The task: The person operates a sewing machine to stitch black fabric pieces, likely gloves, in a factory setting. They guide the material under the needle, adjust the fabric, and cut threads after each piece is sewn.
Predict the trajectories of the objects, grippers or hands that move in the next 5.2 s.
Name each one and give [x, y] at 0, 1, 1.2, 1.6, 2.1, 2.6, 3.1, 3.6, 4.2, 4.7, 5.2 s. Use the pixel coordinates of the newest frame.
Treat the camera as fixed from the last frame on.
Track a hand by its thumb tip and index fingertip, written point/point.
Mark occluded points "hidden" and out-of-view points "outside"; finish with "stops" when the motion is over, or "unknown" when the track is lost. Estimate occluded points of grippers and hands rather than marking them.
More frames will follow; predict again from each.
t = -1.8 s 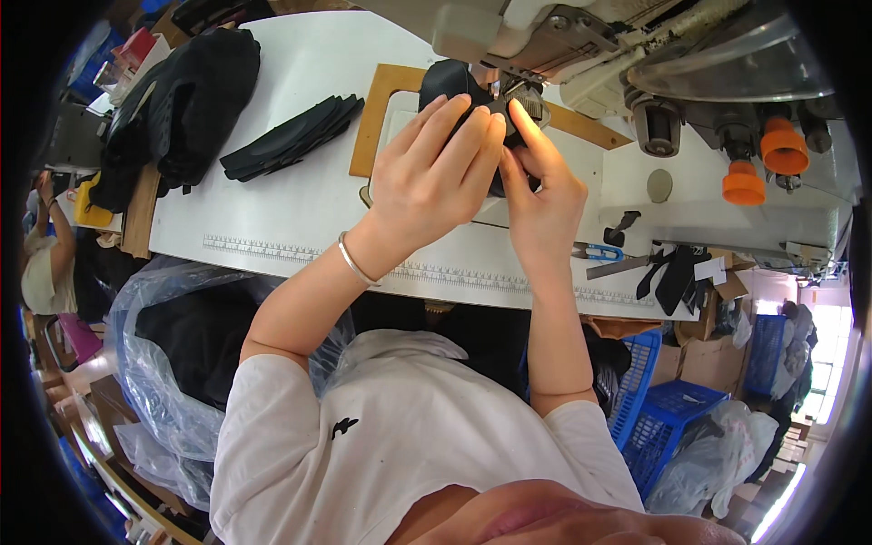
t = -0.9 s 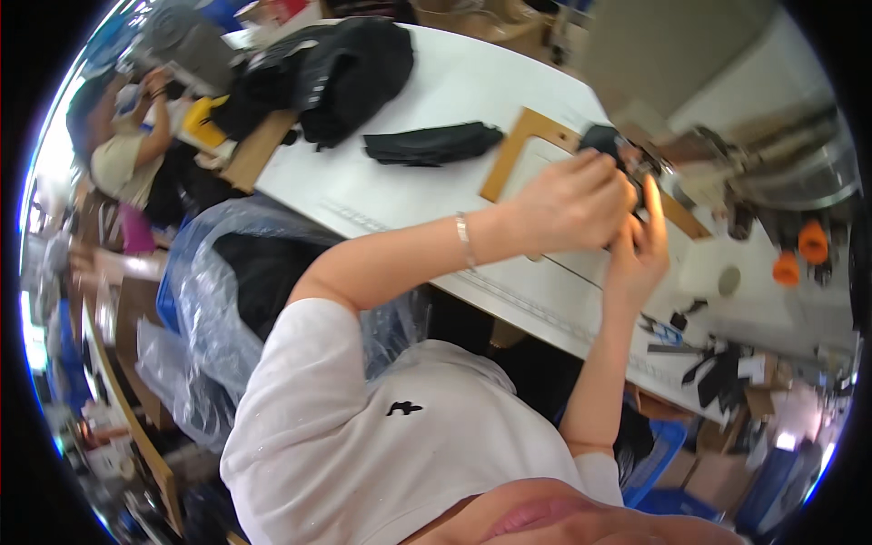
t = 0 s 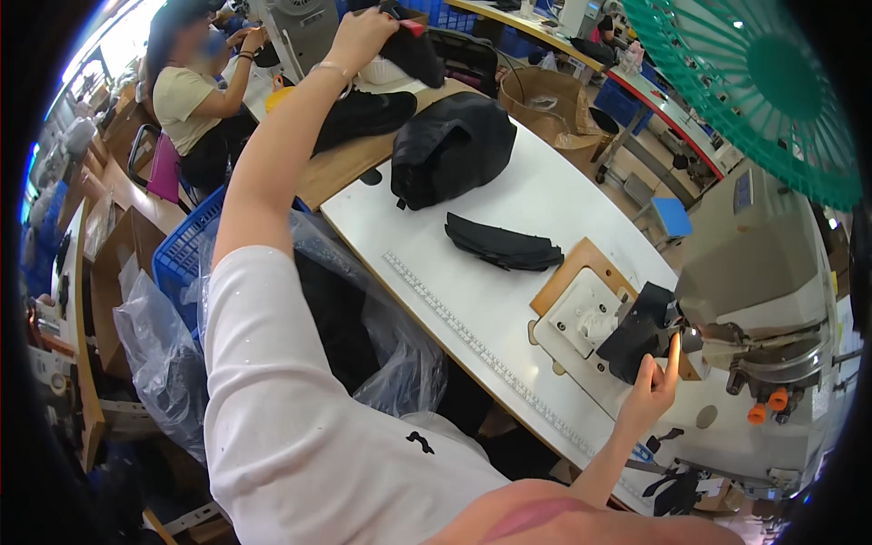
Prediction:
black fabric shoe upper: [638, 334] [633, 334] [634, 332] [631, 334] [645, 332] [644, 325] [643, 320] [642, 318] [642, 316] [642, 324] [635, 338]
black shoe with white sole: [406, 52] [447, 79] [445, 77] [460, 72] [610, 177] stops
left hand: [380, 43]/[382, 42] [414, 88]/[418, 87] [417, 88]/[423, 84] [437, 63]/[452, 46] [631, 344]/[656, 334] [637, 344]/[651, 334] [636, 344]/[651, 335] [634, 338]/[654, 331] [633, 348]/[651, 335] [626, 349]/[649, 334] [626, 340]/[649, 331]
right hand: [647, 359]/[678, 336] [644, 362]/[677, 338] [644, 360]/[678, 337] [646, 361]/[676, 335] [632, 354]/[669, 327] [633, 354]/[662, 328] [628, 354]/[660, 330] [624, 348]/[656, 327] [635, 360]/[661, 329] [645, 369]/[665, 329] [644, 368]/[662, 330]

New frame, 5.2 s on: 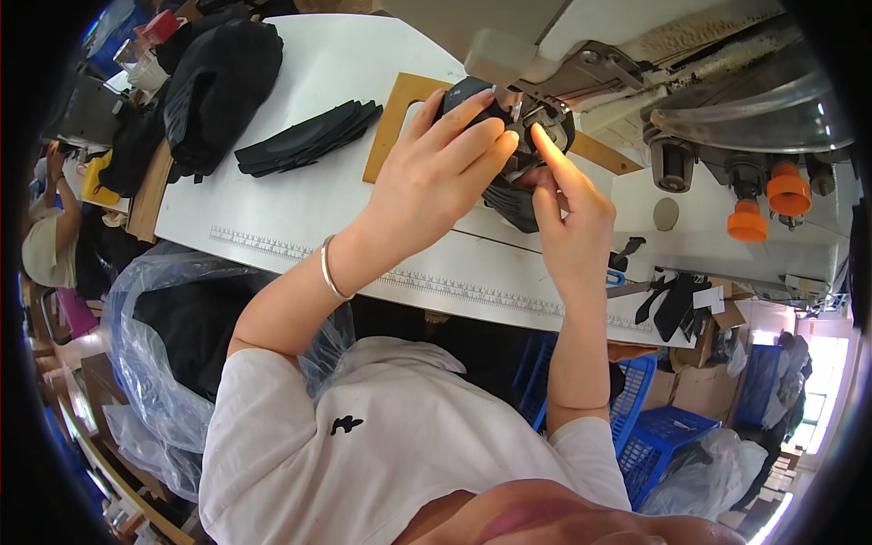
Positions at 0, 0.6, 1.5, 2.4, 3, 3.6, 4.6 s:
black fabric shoe upper: [496, 157] [499, 177] [493, 187] [497, 188] [486, 179] [490, 173] [499, 175]
left hand: [483, 165]/[506, 139] [477, 150]/[505, 130] [488, 131]/[494, 120] [489, 129]/[495, 117] [458, 101]/[470, 89] [463, 145]/[501, 118] [470, 148]/[497, 122]
right hand: [537, 188]/[534, 130] [537, 182]/[532, 130] [540, 168]/[535, 123] [545, 168]/[534, 121] [536, 182]/[535, 141] [521, 171]/[517, 145] [527, 174]/[522, 143]

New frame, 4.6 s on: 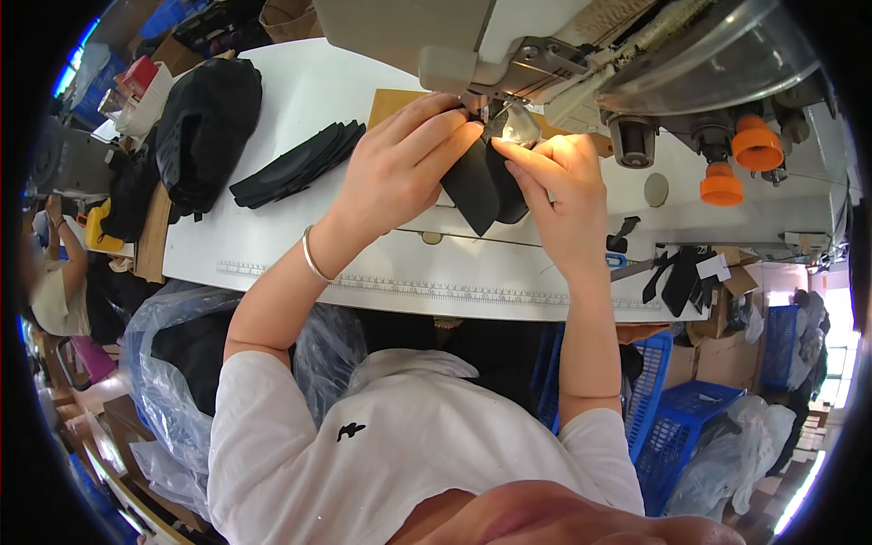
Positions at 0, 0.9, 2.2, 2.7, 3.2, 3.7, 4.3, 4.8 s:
black fabric shoe upper: [480, 177] [486, 177] [507, 152] [513, 147] [510, 144] [515, 145] [512, 143] [509, 151]
left hand: [448, 155]/[469, 126] [436, 152]/[467, 127] [498, 186]/[499, 153] [502, 184]/[501, 153] [512, 181]/[505, 148] [516, 177]/[504, 144] [487, 176]/[497, 144] [479, 175]/[487, 145]
right hand: [508, 172]/[497, 143] [513, 162]/[503, 138] [544, 149]/[535, 126] [550, 141]/[548, 127] [554, 135]/[551, 112] [562, 138]/[564, 105] [564, 162]/[566, 136] [553, 178]/[531, 136]

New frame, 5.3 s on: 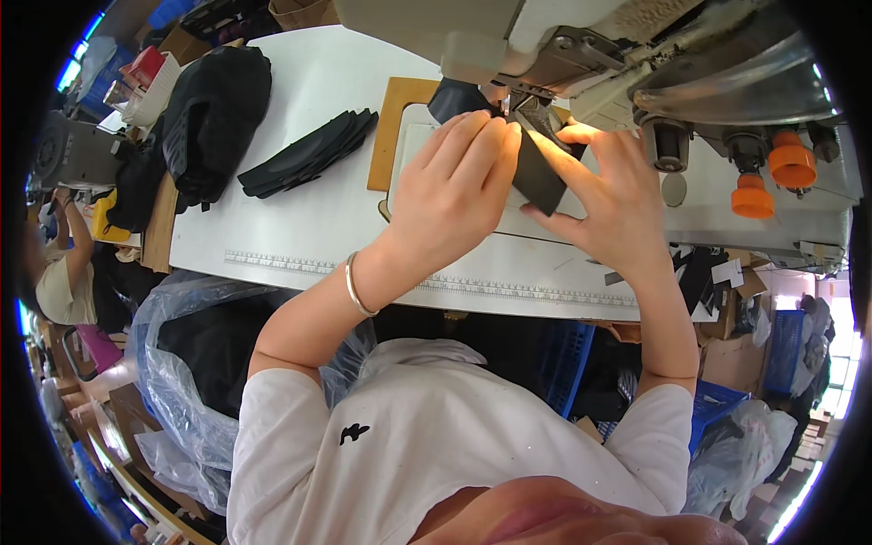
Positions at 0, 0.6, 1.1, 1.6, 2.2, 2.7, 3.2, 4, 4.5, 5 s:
black fabric shoe upper: [526, 153] [526, 174] [520, 174] [513, 179] [515, 179] [519, 176] [527, 176] [531, 152] [537, 141] [544, 137]
left hand: [488, 169]/[511, 132] [480, 157]/[502, 130] [480, 152]/[499, 133] [466, 139]/[481, 128] [469, 134]/[482, 121] [467, 134]/[486, 121] [461, 134]/[481, 125] [459, 127]/[477, 106] [461, 124]/[481, 109] [463, 136]/[485, 122]
right hand: [552, 193]/[539, 142] [540, 202]/[532, 173] [533, 212]/[529, 190] [509, 227]/[504, 206] [515, 211]/[510, 188] [528, 195]/[523, 174] [534, 177]/[524, 163] [485, 197]/[526, 141] [520, 195]/[508, 148] [555, 175]/[530, 138]

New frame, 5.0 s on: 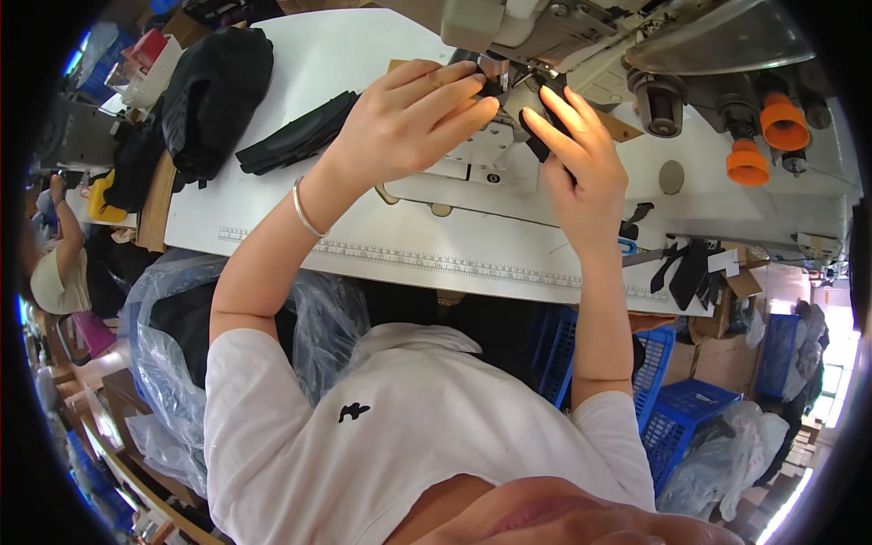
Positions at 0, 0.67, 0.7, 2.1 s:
black fabric shoe upper: [541, 116] [545, 108] [543, 105] [251, 190]
left hand: [461, 113]/[482, 98] [471, 119]/[488, 97] [467, 117]/[483, 94] [277, 201]/[270, 165]
right hand: [551, 155]/[526, 117] [575, 131]/[541, 95] [577, 132]/[543, 96] [266, 131]/[292, 128]

